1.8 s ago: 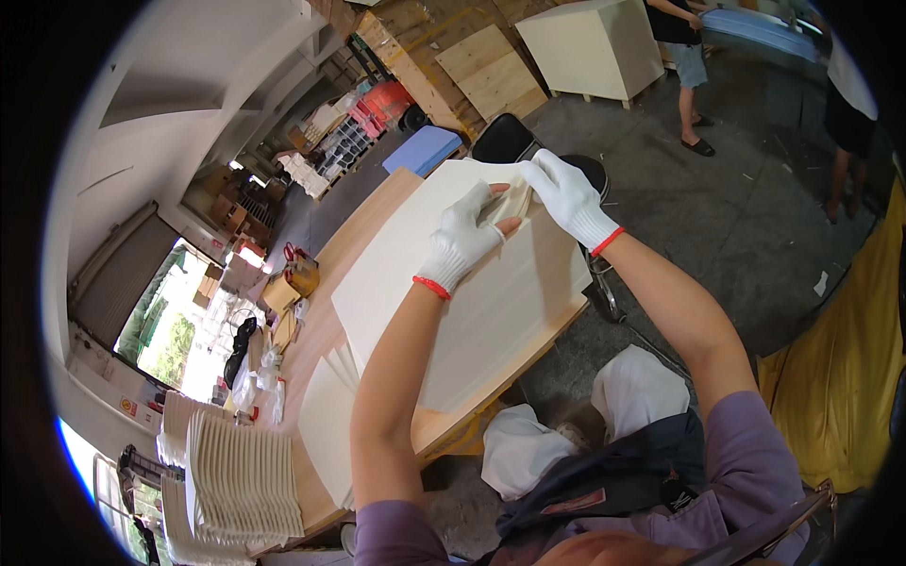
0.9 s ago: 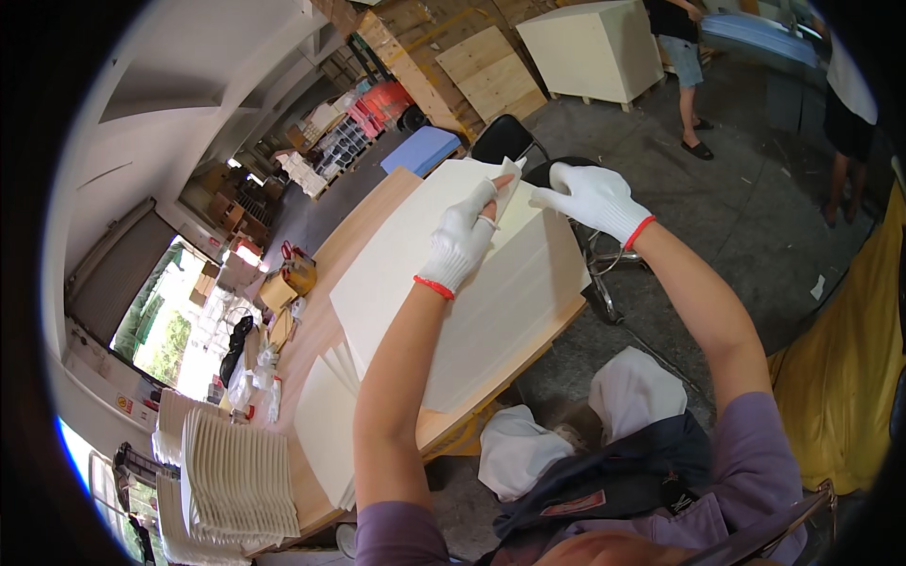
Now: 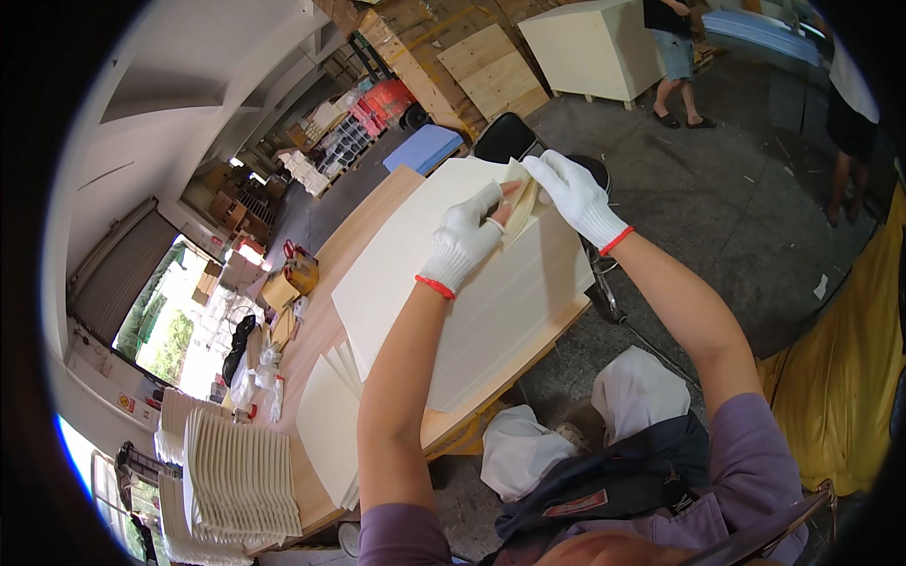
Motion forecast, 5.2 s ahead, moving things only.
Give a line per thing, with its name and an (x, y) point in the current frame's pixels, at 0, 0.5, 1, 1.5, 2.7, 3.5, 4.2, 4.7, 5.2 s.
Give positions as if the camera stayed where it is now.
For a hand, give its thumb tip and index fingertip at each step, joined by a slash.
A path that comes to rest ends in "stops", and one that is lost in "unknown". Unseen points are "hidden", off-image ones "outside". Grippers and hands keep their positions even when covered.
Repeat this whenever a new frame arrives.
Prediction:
left hand: (511, 213)/(512, 195) (518, 222)/(513, 198) (509, 226)/(512, 200) (512, 221)/(513, 198) (522, 223)/(515, 202) (509, 211)/(515, 196) (517, 232)/(522, 198) (514, 215)/(509, 196) (522, 226)/(512, 204)
right hand: (528, 161)/(544, 184) (531, 165)/(544, 184) (541, 200)/(565, 198) (531, 164)/(544, 188) (534, 170)/(550, 188) (532, 165)/(548, 189) (553, 157)/(566, 176) (536, 199)/(550, 185) (534, 168)/(546, 189)

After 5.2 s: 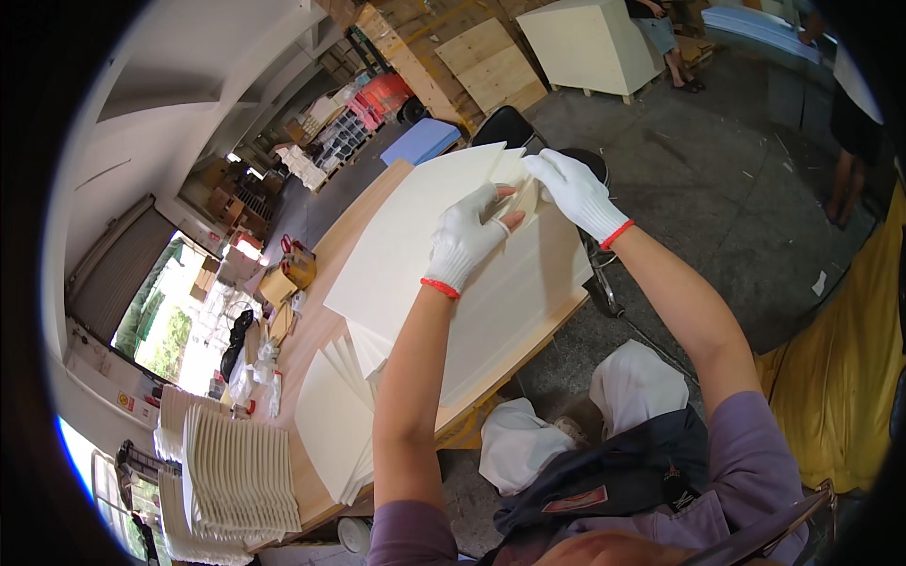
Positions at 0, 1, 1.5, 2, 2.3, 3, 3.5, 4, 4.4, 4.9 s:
batch of cream paper sheets: (415, 241) (415, 241) (414, 242) (416, 241) (416, 241) (413, 244) (435, 288) (319, 392) (284, 420) (326, 421)
left hand: (518, 216)/(508, 194) (512, 210)/(512, 190) (518, 217)/(513, 196) (518, 217)/(515, 193) (518, 218)/(515, 193) (505, 315)/(500, 288) (377, 390)/(429, 356) (367, 465)/(353, 444) (329, 456)/(324, 453) (350, 454)/(351, 449)
right hand: (530, 158)/(543, 179) (531, 158)/(544, 180) (531, 160)/(545, 180) (532, 160)/(548, 181) (533, 160)/(548, 180) (475, 205)/(465, 211) (561, 224)/(550, 215) (423, 290)/(416, 291) (342, 417)/(358, 418) (371, 408)/(382, 412)

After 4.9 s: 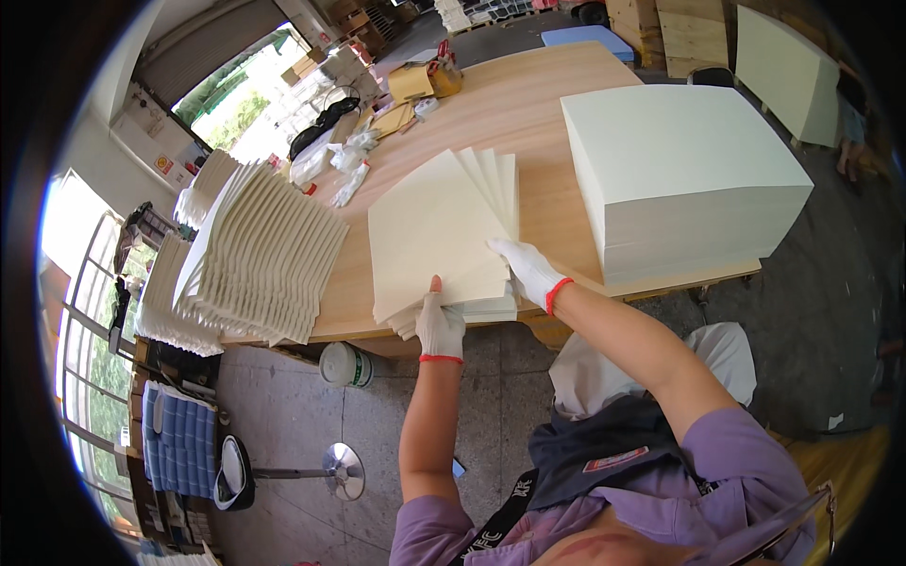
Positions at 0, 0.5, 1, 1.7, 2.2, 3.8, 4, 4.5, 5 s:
left hand: (430, 282)/(430, 277) (439, 322)/(436, 302) (581, 211)/(558, 191) (732, 141)/(739, 132) (755, 161)/(758, 150) (762, 160)/(762, 151) (764, 174)/(761, 152) (762, 160)/(764, 151) (769, 176)/(765, 155)
right hand: (489, 242)/(487, 253) (590, 320)/(578, 327) (786, 268)/(780, 274) (797, 163)/(799, 182) (787, 130)/(786, 157) (799, 143)/(788, 161) stops

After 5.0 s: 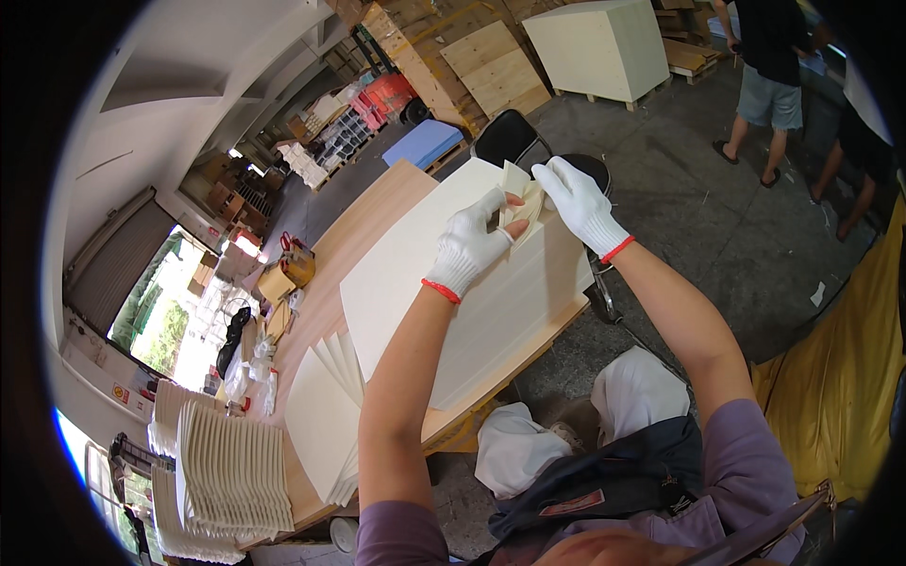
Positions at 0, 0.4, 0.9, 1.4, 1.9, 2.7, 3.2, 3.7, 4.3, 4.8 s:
right hand: (537, 167)/(547, 187) (544, 201)/(573, 205) (525, 175)/(542, 190) (537, 169)/(543, 190) (536, 170)/(548, 190) (537, 171)/(551, 192) (537, 172)/(552, 192) (539, 171)/(555, 190) (535, 199)/(548, 189) (535, 174)/(543, 190)

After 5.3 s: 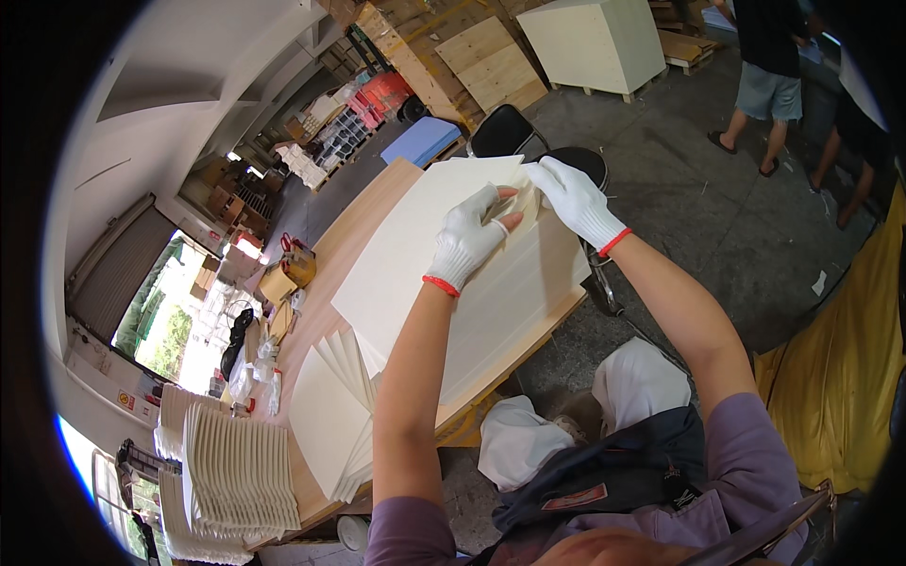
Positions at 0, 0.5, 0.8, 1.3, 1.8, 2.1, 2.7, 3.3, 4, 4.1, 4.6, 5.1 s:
right hand: (531, 168)/(540, 185) (531, 168)/(541, 184) (531, 167)/(542, 186) (532, 167)/(542, 184) (532, 170)/(543, 184) (534, 168)/(544, 182) (534, 200)/(548, 186) (533, 169)/(542, 185) stops

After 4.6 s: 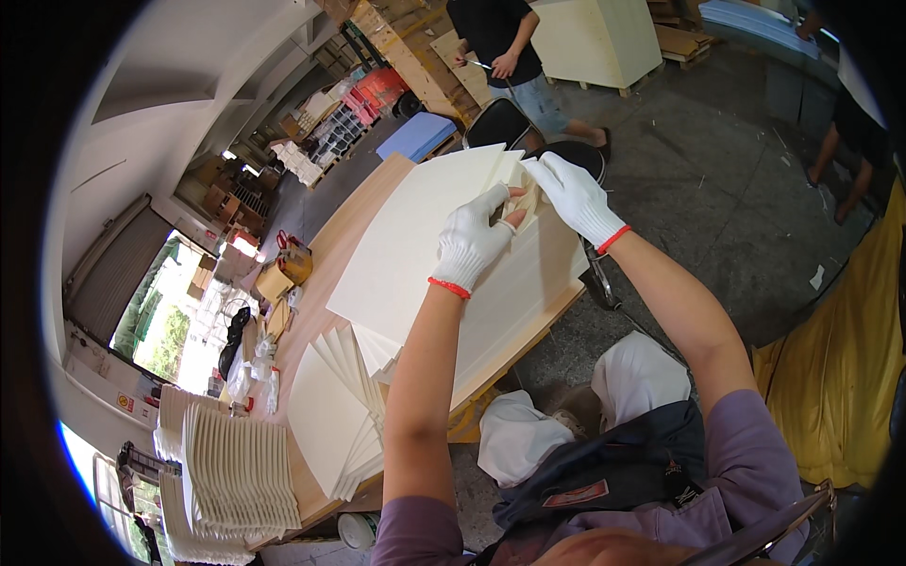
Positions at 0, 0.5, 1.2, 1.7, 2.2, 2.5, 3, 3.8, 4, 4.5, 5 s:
batch of cream paper sheets: (418, 242) (417, 243) (417, 245) (422, 255) (470, 335) (307, 395) (316, 420) (325, 412) stops
left hand: (518, 216)/(514, 195) (516, 218)/(517, 196) (495, 315)/(501, 301) (468, 351)/(468, 332) (440, 404)/(442, 381) (334, 466)/(321, 448) (337, 453)/(336, 449) (362, 492)/(356, 474) (402, 448)/(387, 424) (492, 219)/(492, 205) (501, 219)/(505, 202)
right hand: (529, 164)/(538, 176) (529, 165)/(540, 177) (469, 221)/(460, 223) (502, 216)/(495, 213) (603, 251)/(588, 247) (394, 339)/(387, 336) (347, 414)/(361, 414) (469, 429)/(472, 440) (506, 327)/(508, 340) (525, 203)/(558, 200) (506, 166)/(532, 182)

